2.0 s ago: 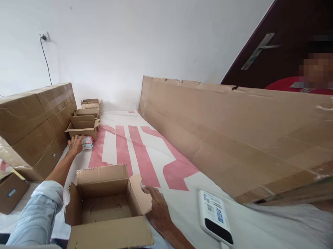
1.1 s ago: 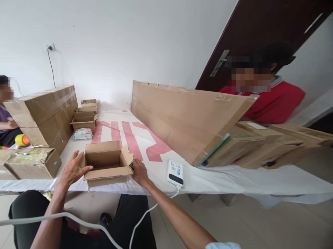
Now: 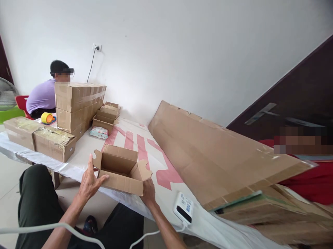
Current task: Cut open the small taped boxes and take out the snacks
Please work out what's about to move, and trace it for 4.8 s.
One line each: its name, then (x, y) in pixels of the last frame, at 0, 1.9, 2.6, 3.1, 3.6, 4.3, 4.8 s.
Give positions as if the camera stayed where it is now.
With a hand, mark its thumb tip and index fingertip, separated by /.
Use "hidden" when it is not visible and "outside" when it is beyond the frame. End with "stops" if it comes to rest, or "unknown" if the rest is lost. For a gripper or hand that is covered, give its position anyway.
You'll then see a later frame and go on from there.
small open cardboard box: (121, 171) (129, 152) (107, 141) (98, 136) (97, 131) stops
green utility knife: hidden (139, 175) (121, 163) (114, 157) (133, 171) (137, 171) (141, 175)
left hand: (107, 174)/(91, 154) (117, 155)/(113, 150) (110, 155)/(103, 157) (103, 144)/(98, 147) (100, 140)/(98, 139) (102, 139)/(100, 139) (93, 156)/(94, 153)
right hand: (139, 184)/(138, 177) (138, 174)/(137, 169) (123, 166)/(120, 160) (117, 162)/(114, 156) (136, 177)/(133, 170) (139, 176)/(137, 170) (143, 180)/(141, 174)

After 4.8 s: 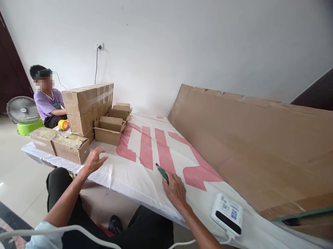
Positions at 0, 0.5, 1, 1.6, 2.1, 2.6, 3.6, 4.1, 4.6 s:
green utility knife: (163, 174) (163, 172) (163, 173) (163, 172) (163, 173) (149, 166) (131, 164) (123, 165) (118, 165)
small cardboard box with wrinkled yellow tape: (71, 147) (72, 147) (97, 154) (115, 159) (121, 160) (126, 161) (123, 174) stops
left hand: (106, 157)/(107, 154) (79, 154)/(74, 143) (108, 167)/(106, 154) (98, 150)/(99, 148) (104, 153)/(105, 149) (111, 154)/(111, 150) (108, 172)/(109, 164) (107, 174)/(110, 166) (107, 175)/(109, 166)
right hand: (165, 179)/(163, 172) (165, 178)/(162, 171) (166, 178)/(163, 173) (166, 178)/(163, 174) (166, 178)/(164, 174) (145, 163)/(143, 163) (135, 168)/(128, 163) (127, 168)/(119, 165) (125, 167)/(116, 166)

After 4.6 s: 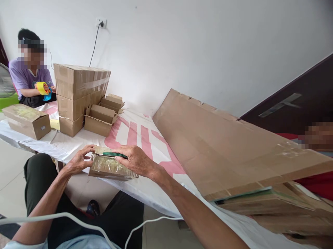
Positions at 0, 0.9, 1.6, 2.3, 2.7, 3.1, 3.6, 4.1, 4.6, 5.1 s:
green utility knife: (113, 155) (133, 155) (153, 167) (181, 185) stops
small cardboard box with wrinkled yellow tape: (111, 165) (114, 163) (116, 162) (114, 158) (116, 157) (116, 159) (114, 160) stops
left hand: (95, 163)/(98, 155) (95, 162)/(99, 152) (100, 162)/(102, 143) (98, 164)/(101, 140) (102, 159)/(101, 137) (106, 155)/(104, 142) (105, 155)/(104, 143) (91, 148)/(99, 139) (99, 162)/(97, 142) (93, 142)/(93, 140)
right hand: (117, 157)/(107, 155) (133, 156)/(128, 156) (151, 169)/(147, 161) (126, 155)/(130, 145) (140, 154)/(135, 149) (132, 153)/(130, 150) (121, 156)/(125, 154) (125, 154)/(125, 156) (125, 152)/(123, 155) (123, 157)/(123, 153)

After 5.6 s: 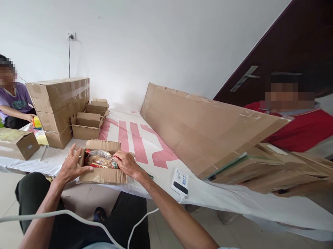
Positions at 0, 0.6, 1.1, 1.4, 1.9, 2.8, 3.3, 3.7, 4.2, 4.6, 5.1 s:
small cardboard box with wrinkled yellow tape: (102, 164) (104, 171) (104, 165) stops
red and clear rice cracker bag: (102, 160) (104, 150) (108, 141) (105, 142) (102, 129) (104, 125) (102, 125) (101, 125) (101, 126) (102, 129) (104, 118)
left hand: (92, 166)/(83, 152) (91, 165)/(84, 151) (95, 152)/(93, 138) (93, 146)/(90, 135) (91, 135)/(91, 129) (96, 136)/(92, 130) (93, 138)/(93, 130) (90, 139)/(93, 130) (90, 142)/(93, 128) (90, 143)/(93, 129) (95, 133)/(96, 123)
right hand: (114, 157)/(114, 162) (117, 137)/(117, 143) (121, 125)/(121, 130) (118, 132)/(118, 133) (111, 131)/(115, 136) (113, 130)/(115, 135) (112, 129)/(114, 135) (110, 128)/(114, 134) unknown

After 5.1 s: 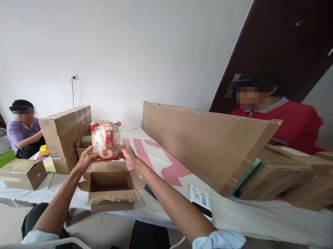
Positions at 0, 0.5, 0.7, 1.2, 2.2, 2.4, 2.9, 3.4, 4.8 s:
red and clear rice cracker bag: (106, 141) (106, 117) (105, 123) (93, 152) (95, 153) (96, 153) (98, 151) (97, 155) (100, 150)
left hand: (100, 155)/(100, 146) (99, 135)/(99, 131) (96, 138)/(93, 135) unknown
right hand: (115, 145)/(115, 148) (118, 123)/(119, 129) (117, 124)/(123, 130) (101, 153)/(103, 156) (134, 155)/(133, 156) (149, 179)/(149, 178) (151, 191)/(150, 191) (149, 189)/(149, 189) (149, 188)/(149, 188)

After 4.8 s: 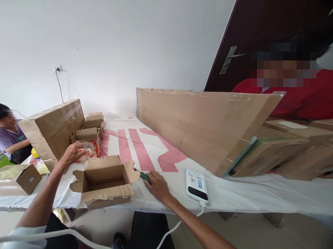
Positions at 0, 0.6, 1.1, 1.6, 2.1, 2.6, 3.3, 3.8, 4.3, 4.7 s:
small cardboard box with wrinkled yellow tape: (105, 183) (94, 173) (81, 160) (83, 158) (85, 154) (86, 148) (86, 150) (84, 154) stops
small cardboard box with smooth yellow tape: (18, 180) (18, 180) (18, 180) (18, 180) (18, 180) (18, 180) (18, 180) (18, 180) (52, 185) (61, 185)
left hand: (87, 151)/(88, 147) (83, 190)/(89, 179) (77, 177)/(77, 162) (83, 168)/(80, 157) (85, 163)/(82, 153) (87, 157)/(85, 148) (88, 162)/(84, 149) (86, 168)/(86, 155) (54, 176)/(53, 177) (53, 174)/(51, 171)

